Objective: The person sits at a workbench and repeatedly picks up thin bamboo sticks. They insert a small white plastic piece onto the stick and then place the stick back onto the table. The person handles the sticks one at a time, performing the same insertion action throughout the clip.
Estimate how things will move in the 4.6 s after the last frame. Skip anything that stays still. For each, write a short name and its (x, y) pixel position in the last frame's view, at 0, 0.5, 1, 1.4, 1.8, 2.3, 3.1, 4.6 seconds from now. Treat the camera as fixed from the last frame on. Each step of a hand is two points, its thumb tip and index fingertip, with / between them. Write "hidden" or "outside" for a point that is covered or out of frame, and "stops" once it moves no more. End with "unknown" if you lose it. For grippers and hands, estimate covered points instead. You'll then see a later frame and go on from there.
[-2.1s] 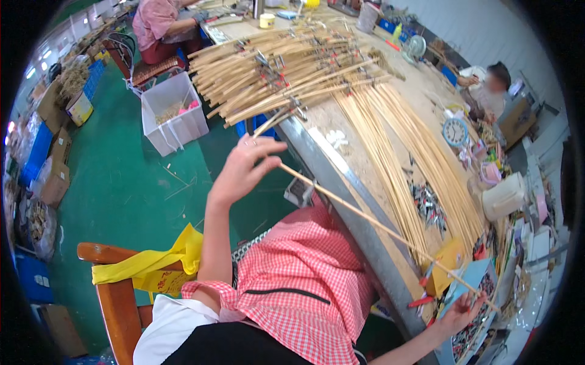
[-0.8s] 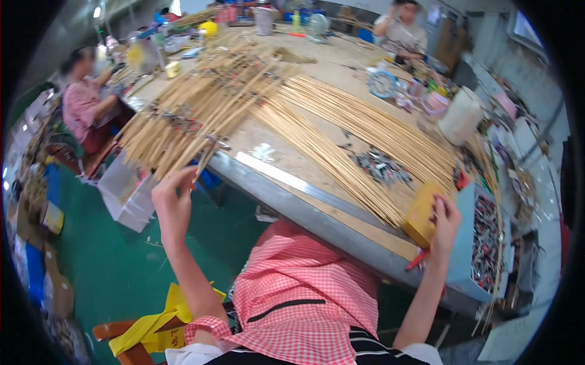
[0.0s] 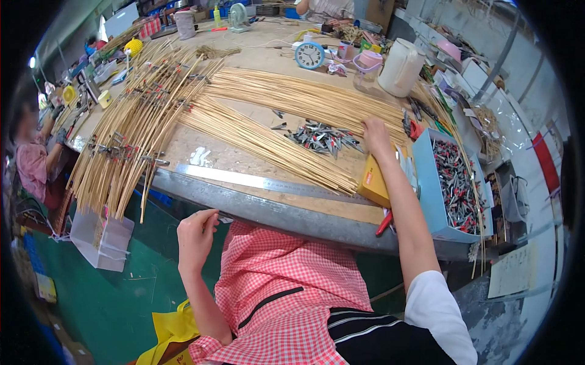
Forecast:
pair of thin bamboo sticks: hidden hidden hidden hidden (165, 180) (170, 214) (176, 216) (181, 222)
left hand: (214, 216)/(216, 211) (223, 218)/(224, 212) (226, 219)/(227, 212) (229, 218)/(228, 211) (185, 211)/(189, 192) (163, 215)/(171, 205) (166, 215)/(175, 203) (168, 217)/(177, 210)
right hand: (366, 125)/(365, 124) (375, 121)/(373, 118) (376, 115)/(375, 115) (368, 114)/(369, 114) (296, 206)/(292, 207) (300, 253)/(295, 252) (308, 243)/(296, 235) (396, 187)/(393, 182)

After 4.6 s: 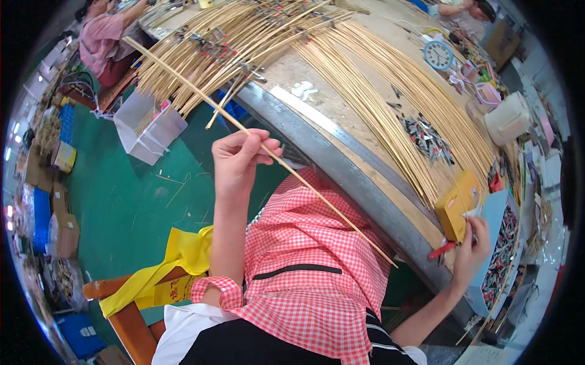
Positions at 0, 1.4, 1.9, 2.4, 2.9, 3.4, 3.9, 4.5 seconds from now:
pair of thin bamboo sticks: (265, 148) (265, 140) (275, 146) (292, 134) (494, 125) (475, 132) (462, 118) (429, 114)
left hand: (253, 135)/(265, 133) (261, 136)/(274, 129) (272, 139)/(284, 137) (289, 124)/(301, 119) (420, 173)/(424, 165) (391, 188)/(395, 179) (377, 167)/(383, 157) (347, 175)/(353, 173)
right hand: (469, 226)/(469, 220) (380, 234)/(376, 224) (362, 232)/(365, 220) (353, 219)/(357, 214) (453, 150)/(455, 139) (403, 177)/(408, 174) (386, 154)/(388, 163) (435, 159)/(435, 152)

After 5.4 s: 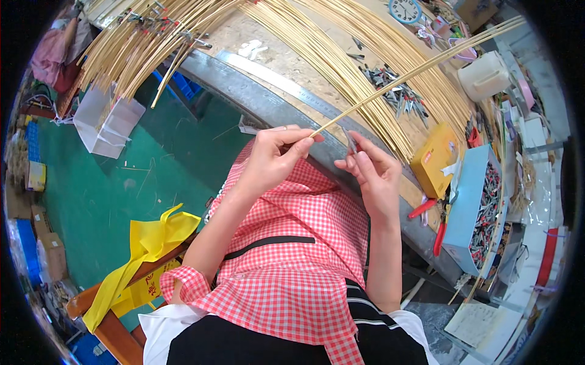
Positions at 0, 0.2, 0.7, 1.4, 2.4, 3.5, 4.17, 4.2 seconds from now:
pair of thin bamboo sticks: (411, 75) (418, 77) (425, 92) (434, 136) (401, 160) (366, 126) (356, 130) (356, 131)
red-tipped metal clip: (351, 143) (356, 141) (354, 139) (340, 167) hidden hidden (218, 183) (217, 182)
left hand: (311, 142)/(319, 138) (315, 144)/(321, 139) (318, 149)/(327, 144) (307, 164)/(316, 160) (322, 176)/(326, 167) (307, 147)/(308, 154) stops
right hand: (356, 153)/(350, 137) (360, 148)/(355, 133) (359, 145)/(354, 130) (417, 141)/(412, 127) (387, 162)/(385, 152) (397, 97)/(397, 92) (354, 145)/(352, 137) (350, 153)/(348, 146)

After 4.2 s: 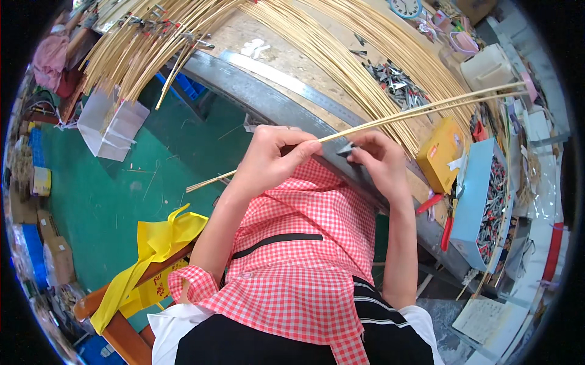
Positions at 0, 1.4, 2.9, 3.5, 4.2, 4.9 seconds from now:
pair of thin bamboo sticks: (361, 127) (371, 163) (368, 179) (345, 132) (339, 133) (334, 147)
red-tipped metal clip: (224, 182) hidden (227, 186) (214, 188) (213, 191) (208, 188)
red-tipped metal clip: (346, 151) (344, 180) hidden hidden hidden hidden
small metal clip: hidden hidden hidden hidden (383, 111) (353, 161)
left hand: (316, 144)/(315, 147) (328, 166)/(331, 167) (335, 180)/(337, 188) (311, 145)/(313, 155) (312, 144)/(314, 155) (323, 151)/(323, 154)
right hand: (356, 149)/(354, 142) (388, 161)/(383, 150) (364, 182)/(361, 174) (411, 88)/(413, 87) (385, 115)/(383, 106) (356, 175)/(352, 155)

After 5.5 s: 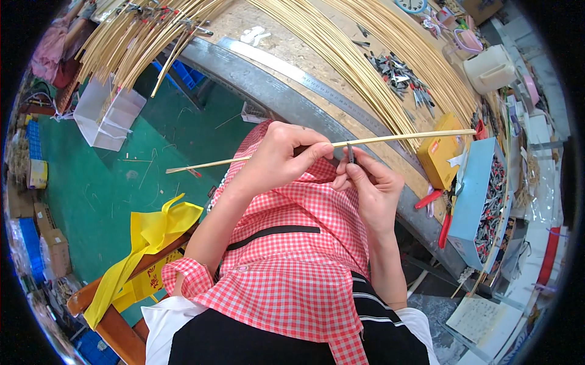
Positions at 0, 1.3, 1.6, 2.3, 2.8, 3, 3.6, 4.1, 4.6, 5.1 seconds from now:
pair of thin bamboo sticks: (327, 146) (370, 130) (326, 23) outside hidden hidden hidden hidden hidden hidden
red-tipped metal clip: (195, 172) (259, 117) (211, 64) hidden hidden hidden hidden hidden hidden hidden
red-tipped metal clip: hidden (424, 164) (397, 24) hidden hidden hidden hidden hidden hidden hidden
small metal clip: (351, 155) (486, 195) hidden hidden hidden hidden hidden hidden hidden hidden
left hand: (326, 148)/(327, 146) (220, 106)/(222, 96) (171, 75)/(169, 71) (90, 35)/(90, 24) (166, 84)/(175, 65) (180, 90)/(192, 73) (240, 100)/(249, 87) (217, 90)/(225, 93) (224, 87)/(234, 85) (222, 91)/(233, 86)
right hand: (350, 165)/(345, 147) (500, 194)/(496, 185) (486, 180)/(483, 166) (471, 149)/(466, 139) (443, 96)/(444, 94) (443, 93)/(444, 91) (452, 125)/(449, 126) (324, 186)/(320, 188) (342, 176)/(341, 174) (338, 182)/(339, 179)

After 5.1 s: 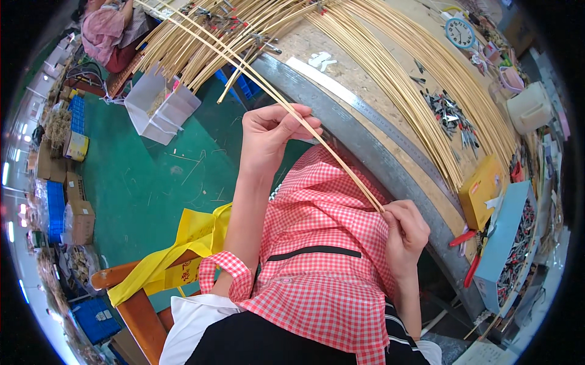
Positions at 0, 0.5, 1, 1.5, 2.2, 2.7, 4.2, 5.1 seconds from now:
pair of thin bamboo sticks: (288, 108) (290, 105) (291, 107) (291, 106) (294, 104) (295, 105) (302, 127) (318, 120)
left hand: (296, 113)/(306, 110) (296, 114)/(305, 110) (297, 114)/(308, 111) (296, 112)/(305, 110) (294, 112)/(304, 111) (296, 110)/(304, 112) (296, 117)/(303, 117) (324, 127)/(332, 125)
right hand: (386, 212)/(388, 209) (387, 213)/(388, 209) (384, 216)/(384, 213) (381, 217)/(382, 214) (387, 212)/(387, 211) (389, 212)/(389, 212) (437, 137)/(435, 135) (446, 218)/(450, 212)

